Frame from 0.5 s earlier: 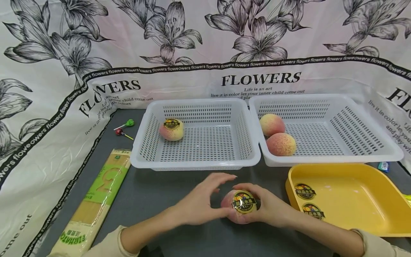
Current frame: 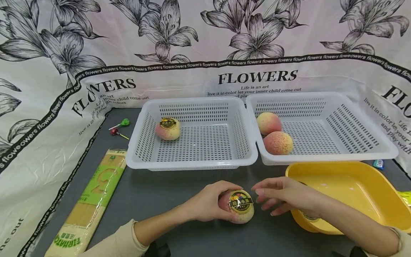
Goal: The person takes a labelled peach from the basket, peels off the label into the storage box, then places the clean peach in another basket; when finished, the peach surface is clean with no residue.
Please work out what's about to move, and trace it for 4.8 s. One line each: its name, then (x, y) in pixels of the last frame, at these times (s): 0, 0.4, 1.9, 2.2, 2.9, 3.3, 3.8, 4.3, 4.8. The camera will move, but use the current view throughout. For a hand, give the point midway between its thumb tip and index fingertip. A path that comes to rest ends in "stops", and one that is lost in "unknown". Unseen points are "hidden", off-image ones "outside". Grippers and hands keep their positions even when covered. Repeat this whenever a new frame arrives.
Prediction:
round black and gold label: (240, 202) (240, 202) (325, 188) stops
left hand: (242, 202) (243, 203) (242, 203) (242, 204) (243, 203) (241, 203) (181, 144) (133, 143) (140, 148)
right hand: (257, 190) (252, 193) (329, 188) (330, 186) (281, 182) (245, 194) (237, 198) (238, 198) (246, 192)

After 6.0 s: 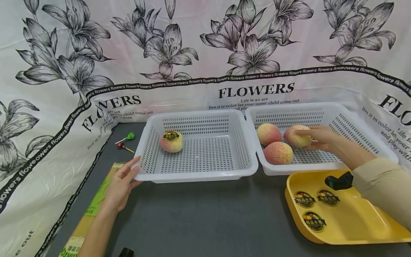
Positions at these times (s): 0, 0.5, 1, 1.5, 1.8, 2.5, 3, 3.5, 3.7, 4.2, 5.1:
pink and yellow peach: (171, 142) (171, 142) (171, 142) (171, 142) (171, 142) (171, 142) (170, 142) (170, 142) (170, 133) (189, 158) (230, 211)
round black and gold label: (171, 136) (171, 136) (171, 136) (171, 136) (171, 136) (171, 136) (170, 135) (170, 134) (170, 126) (195, 150) (234, 207)
left hand: (145, 160) (144, 160) (144, 160) (144, 160) (144, 160) (144, 160) (145, 160) (144, 160) (144, 161) (145, 160) (137, 151)
right hand: (302, 128) (303, 127) (316, 126) (290, 100) (249, 102) (189, 124) (174, 136) (173, 137) (173, 131) (194, 155) (231, 207)

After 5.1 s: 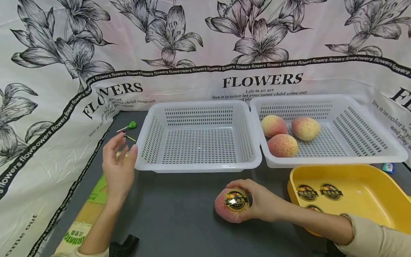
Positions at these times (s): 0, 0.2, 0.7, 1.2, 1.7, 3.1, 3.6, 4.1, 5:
round black and gold label: (236, 201) (237, 200) (238, 200) (239, 199) (239, 199) hidden hidden (341, 213) (341, 213)
left hand: (138, 141) (183, 156) (242, 198) (241, 202) stops
right hand: (234, 200) (234, 200) (237, 199) (251, 184) (251, 193) unknown

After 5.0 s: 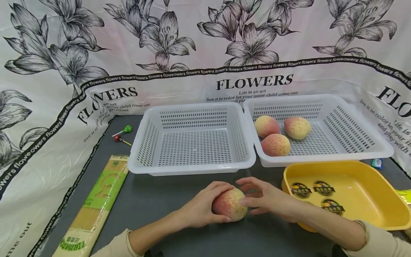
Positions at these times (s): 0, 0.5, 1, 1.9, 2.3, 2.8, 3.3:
pink and yellow peach: (229, 204) (230, 203) (229, 203) (230, 203) (257, 166) (311, 134) hidden
left hand: (235, 202) (231, 195) (146, 129) (144, 146) stops
right hand: (243, 189) (232, 194) (232, 195) (233, 193) (262, 156) (313, 127) unknown

